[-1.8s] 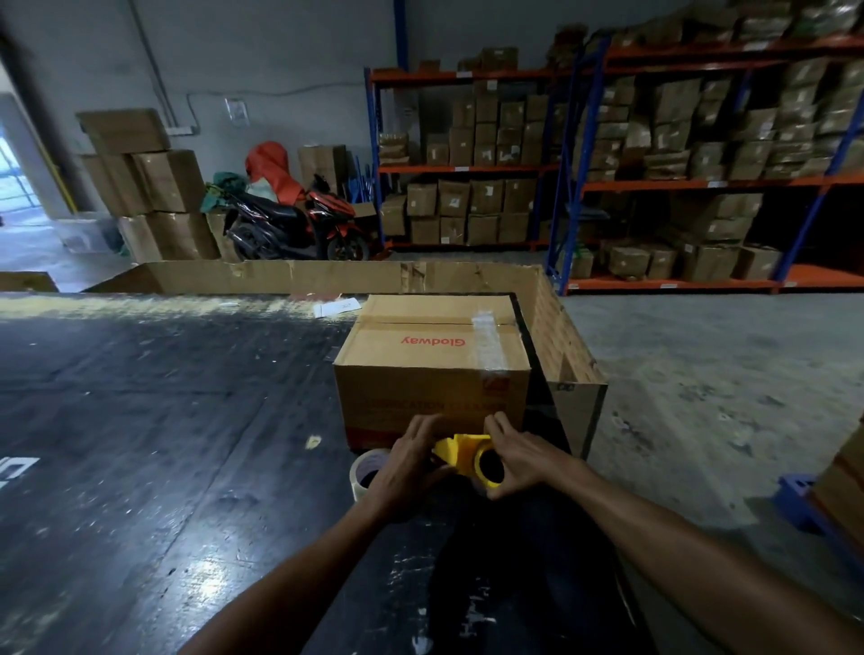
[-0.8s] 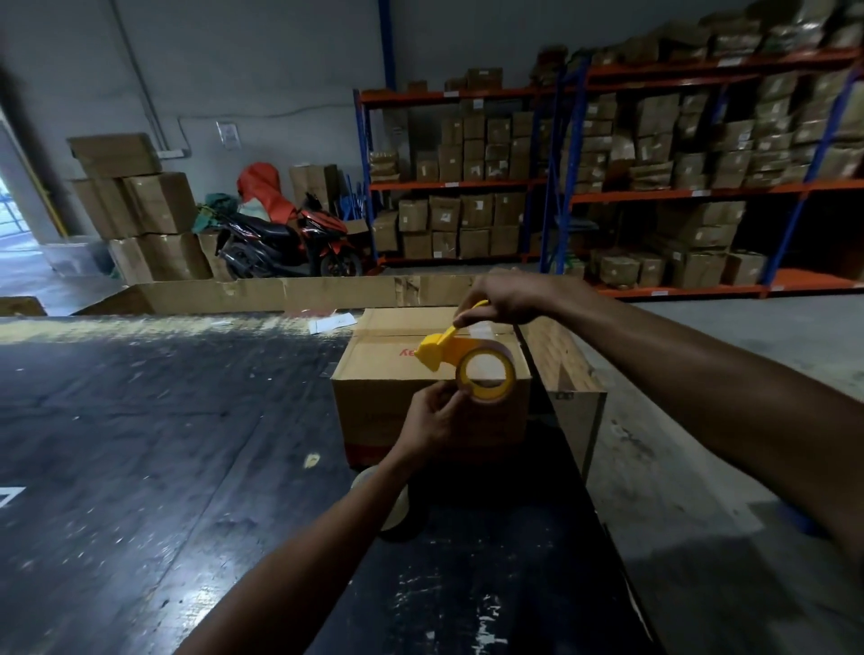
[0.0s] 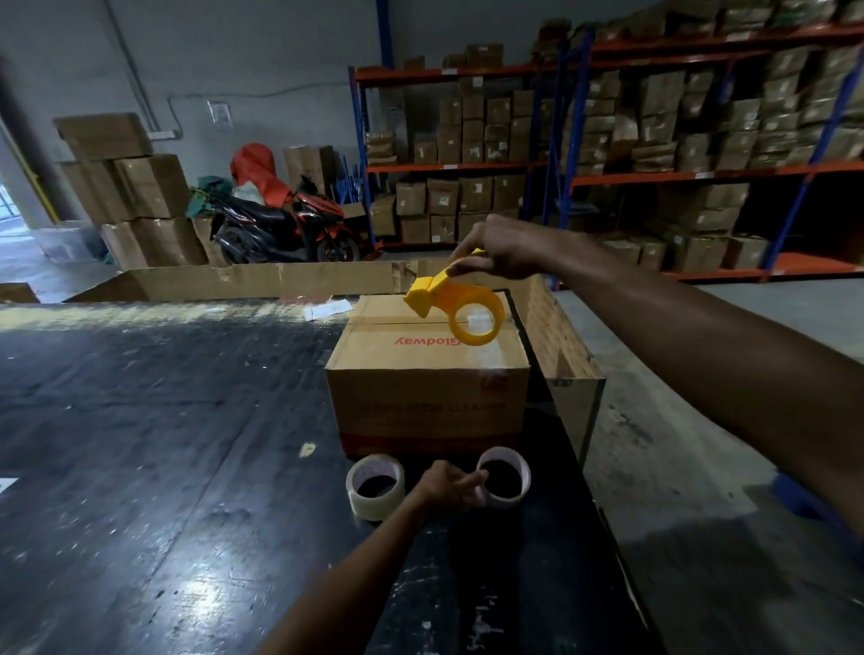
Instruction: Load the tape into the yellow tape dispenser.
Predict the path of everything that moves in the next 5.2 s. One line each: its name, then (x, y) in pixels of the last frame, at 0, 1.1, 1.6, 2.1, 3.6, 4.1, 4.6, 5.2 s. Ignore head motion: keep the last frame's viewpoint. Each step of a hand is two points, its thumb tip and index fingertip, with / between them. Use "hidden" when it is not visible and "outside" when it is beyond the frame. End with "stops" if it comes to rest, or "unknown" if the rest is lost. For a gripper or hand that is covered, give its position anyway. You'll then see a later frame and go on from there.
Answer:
yellow tape dispenser: (456, 303) (432, 326) (437, 326) (457, 319) (462, 300) (481, 289) (502, 301) (493, 286)
roll of clear tape: (375, 488) (374, 480) (410, 424) (453, 374) (488, 327) (514, 316) (537, 334) (514, 314)
left hand: (488, 472)/(478, 503) (409, 496)/(354, 456) (458, 439)/(404, 389) (494, 381)/(425, 319) (455, 343)/(441, 312) (450, 327)/(450, 309) (433, 292)/(431, 288) (429, 288)/(444, 289)
right hand: (457, 265)/(450, 268) (428, 290)/(427, 291) (432, 291)/(429, 293) (453, 283)/(449, 287) (468, 300)/(465, 274) (484, 290)/(473, 270) (504, 304)/(477, 281) (497, 290)/(457, 241)

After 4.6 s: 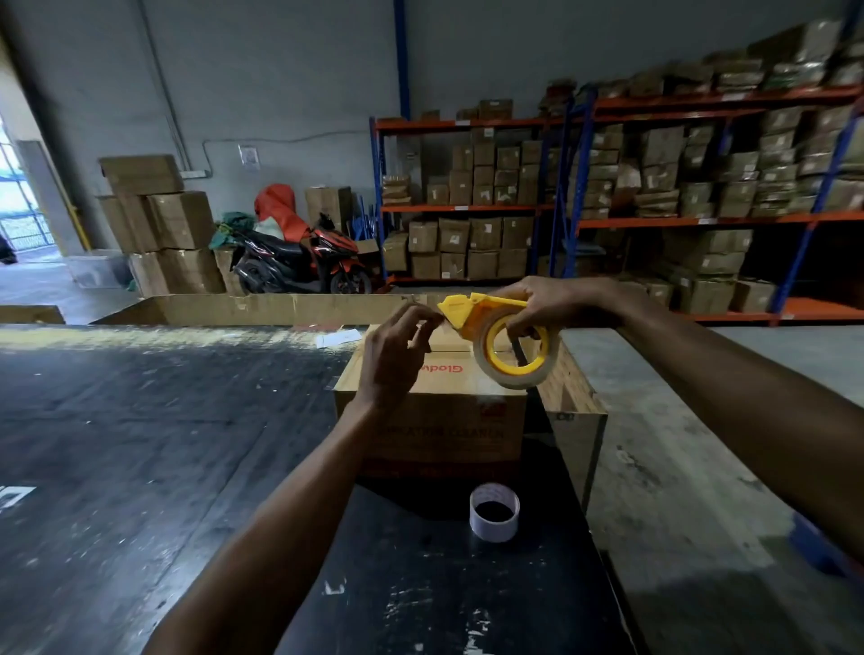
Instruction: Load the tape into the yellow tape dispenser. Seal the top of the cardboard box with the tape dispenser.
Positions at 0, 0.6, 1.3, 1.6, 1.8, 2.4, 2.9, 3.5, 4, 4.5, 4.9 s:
yellow tape dispenser: (497, 328) (488, 315) (473, 307) (478, 324) (474, 330) (471, 340) (466, 333) (470, 338) (465, 337) (471, 353) (470, 360)
roll of clear tape: (516, 350) (507, 335) (488, 330) (497, 349) (487, 357) (485, 359) (482, 345) (485, 344) (481, 344) (487, 366) (486, 371)
left hand: (435, 319)/(433, 315) (432, 316)/(446, 317) (443, 299)/(443, 286) (461, 303)/(465, 305) (469, 304)/(471, 305) (472, 335)/(477, 336) (474, 336)/(478, 337) (473, 335)/(474, 337) (469, 350)/(480, 339) (472, 355)/(485, 339) (480, 361)/(488, 344)
right hand: (499, 332)/(475, 309) (493, 318)/(458, 274) (476, 306)/(468, 267) (467, 330)/(483, 311) (472, 334)/(486, 286) (471, 341)/(488, 328) (464, 329)/(481, 324) (461, 324)/(487, 320) (457, 324)/(485, 321) (462, 342)/(493, 337) (460, 345)/(491, 335)

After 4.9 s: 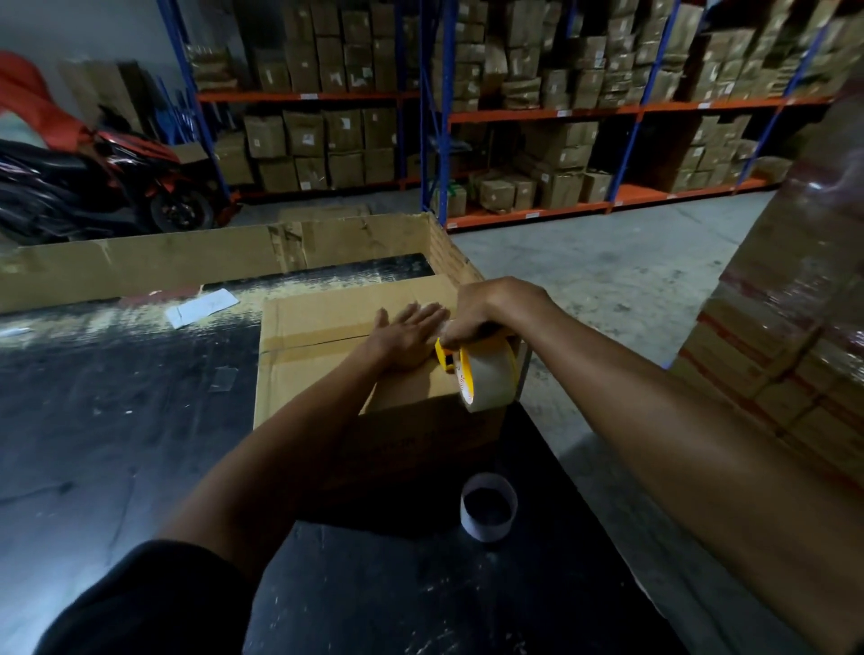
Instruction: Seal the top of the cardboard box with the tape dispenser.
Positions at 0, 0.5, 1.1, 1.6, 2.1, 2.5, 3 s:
yellow tape dispenser: (460, 363) (479, 396) (487, 465) (388, 534) (358, 536) (360, 526) (355, 542)
roll of clear tape: (486, 375) (506, 414) (512, 482) (411, 548) (383, 544) (383, 533) (379, 548)
left hand: (440, 337)/(441, 309) (456, 355)/(456, 321) (462, 349)/(458, 318) (370, 346)/(369, 328) (343, 357)/(341, 338) (343, 358)/(341, 339) (348, 378)/(349, 362)
right hand: (439, 342)/(466, 312) (454, 373)/(486, 350) (487, 441)/(491, 447) (400, 516)/(392, 498) (362, 528)/(372, 501) (382, 516)/(388, 498) (393, 511)/(407, 508)

